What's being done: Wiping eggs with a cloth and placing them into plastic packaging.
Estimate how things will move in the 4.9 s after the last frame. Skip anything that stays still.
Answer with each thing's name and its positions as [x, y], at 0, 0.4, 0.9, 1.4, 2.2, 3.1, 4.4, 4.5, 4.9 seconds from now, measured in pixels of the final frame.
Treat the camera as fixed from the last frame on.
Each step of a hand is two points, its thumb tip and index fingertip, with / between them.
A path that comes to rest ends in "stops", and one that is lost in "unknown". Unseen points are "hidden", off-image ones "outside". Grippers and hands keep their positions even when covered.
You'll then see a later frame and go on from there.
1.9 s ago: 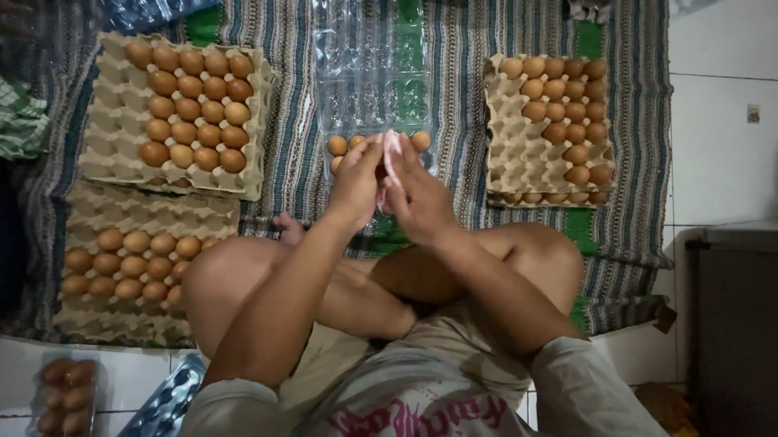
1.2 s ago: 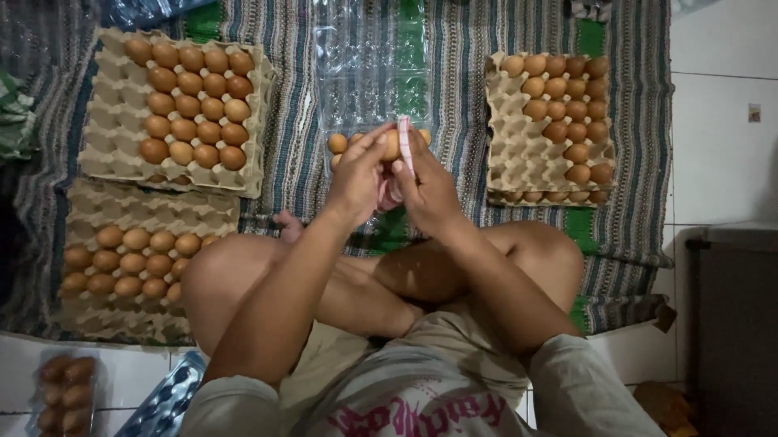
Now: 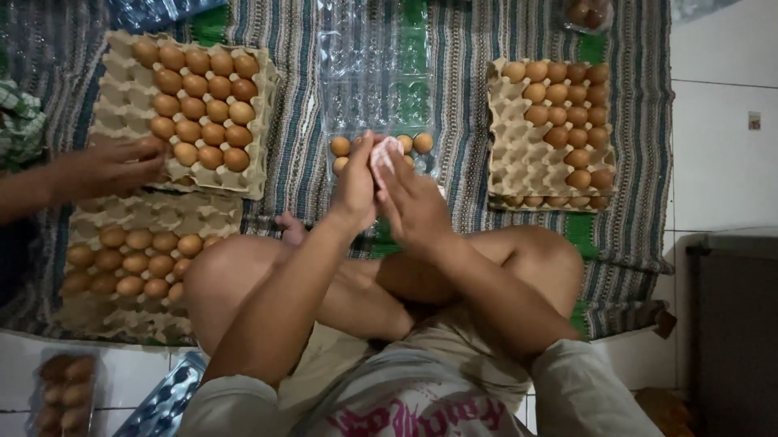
red and white checked cloth: [385, 161] [387, 162] [383, 159] [391, 151] [386, 165] [385, 159] [386, 160] [386, 162] [397, 202]
left hand: [371, 128]/[386, 140] [365, 122]/[389, 135] [363, 123]/[388, 136] [378, 129]/[374, 143] [374, 137]/[369, 143] [370, 137]/[380, 134] [374, 131]/[384, 141] [376, 132]/[386, 140] [353, 122]/[360, 130]
right hand: [380, 192]/[373, 159] [382, 192]/[375, 161] [378, 192]/[368, 161] [383, 178]/[375, 147] [388, 180]/[385, 147] [382, 181]/[380, 147] [385, 181]/[384, 145] [389, 177]/[385, 144] [416, 163]/[407, 176]

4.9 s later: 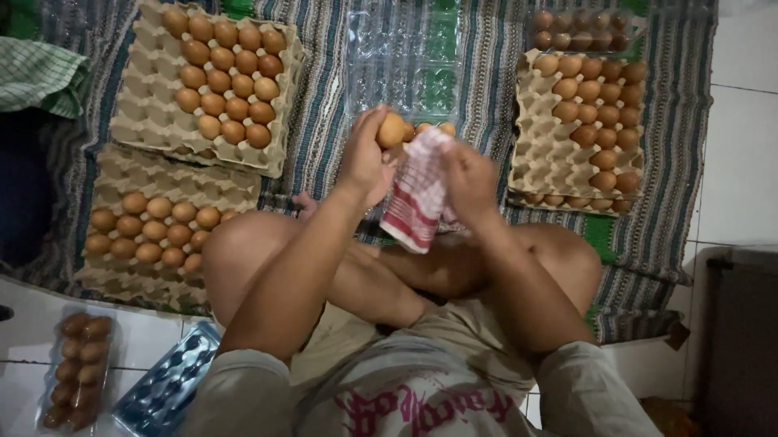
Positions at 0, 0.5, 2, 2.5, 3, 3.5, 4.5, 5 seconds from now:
brown egg: [390, 130] hidden [404, 139] [398, 139] [401, 133] [399, 131] [398, 143] [393, 137]
red and white checked cloth: [418, 189] [402, 145] [417, 150] [409, 147] [408, 150] [401, 154] stops
left hand: [381, 106]/[387, 114] [394, 112]/[413, 120] [403, 122]/[408, 129] [398, 116]/[405, 124] [398, 115]/[410, 117] [390, 113]/[400, 130] [402, 114]/[410, 132] [392, 110]/[405, 122]
right hand: [441, 152]/[430, 165] [398, 177]/[393, 153] [415, 174]/[417, 138] [402, 179]/[404, 145] [399, 185]/[400, 152] [393, 188]/[393, 152] [406, 168]/[402, 138] [395, 177]/[393, 145]

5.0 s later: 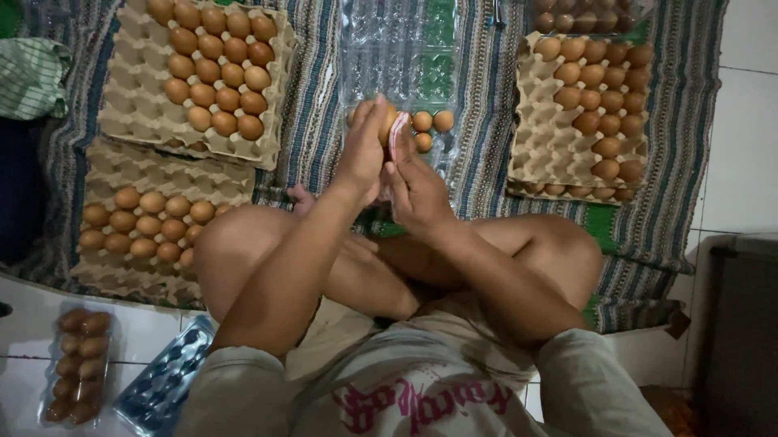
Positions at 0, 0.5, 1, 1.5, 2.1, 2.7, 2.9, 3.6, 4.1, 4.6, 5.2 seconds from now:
red and white checked cloth: [396, 143] [400, 140] [398, 142] [401, 147] [407, 154] [409, 141] [404, 148] [400, 152] [408, 185] [402, 169] [399, 142]
left hand: [385, 97]/[400, 110] [379, 96]/[400, 99] [385, 91]/[401, 106] [383, 96]/[392, 107] [394, 96]/[414, 109] [401, 91]/[409, 129] [389, 94]/[406, 122] [394, 93]/[410, 109] [375, 90]/[383, 96] [386, 99]/[400, 101] [389, 103]/[409, 104]
right hand: [390, 167]/[388, 134] [393, 165]/[398, 123] [393, 174]/[397, 135] [392, 177]/[394, 140] [409, 168]/[410, 132] [409, 146]/[408, 107] [402, 171]/[404, 132] [399, 160]/[402, 120] [430, 146]/[420, 125] [407, 162]/[409, 122] [395, 174]/[393, 137]

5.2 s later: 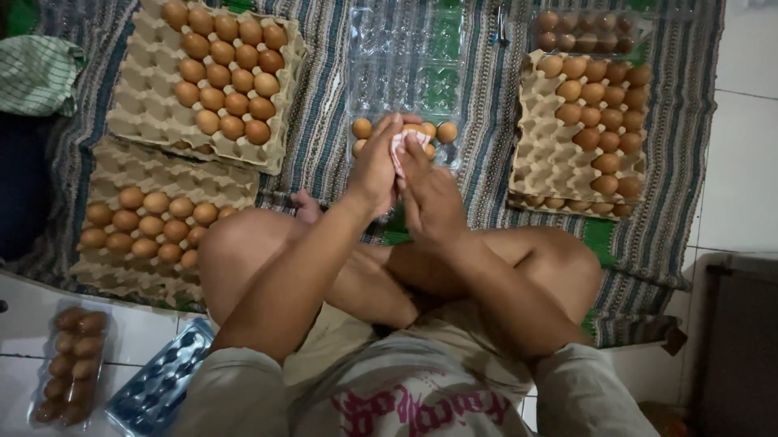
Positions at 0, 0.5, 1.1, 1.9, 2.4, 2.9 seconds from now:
red and white checked cloth: [404, 153] [419, 188] [413, 183] [400, 169] [399, 161] [406, 174]
left hand: [395, 115]/[415, 117] [401, 113]/[411, 117] [422, 120]/[414, 122] [394, 122]/[408, 119] [400, 119]/[414, 116] [402, 115]/[413, 108]
right hand: [399, 184]/[398, 148] [438, 153]/[428, 134] [433, 159]/[428, 129] [404, 178]/[400, 151] [402, 178]/[400, 144] [412, 166]/[413, 129]

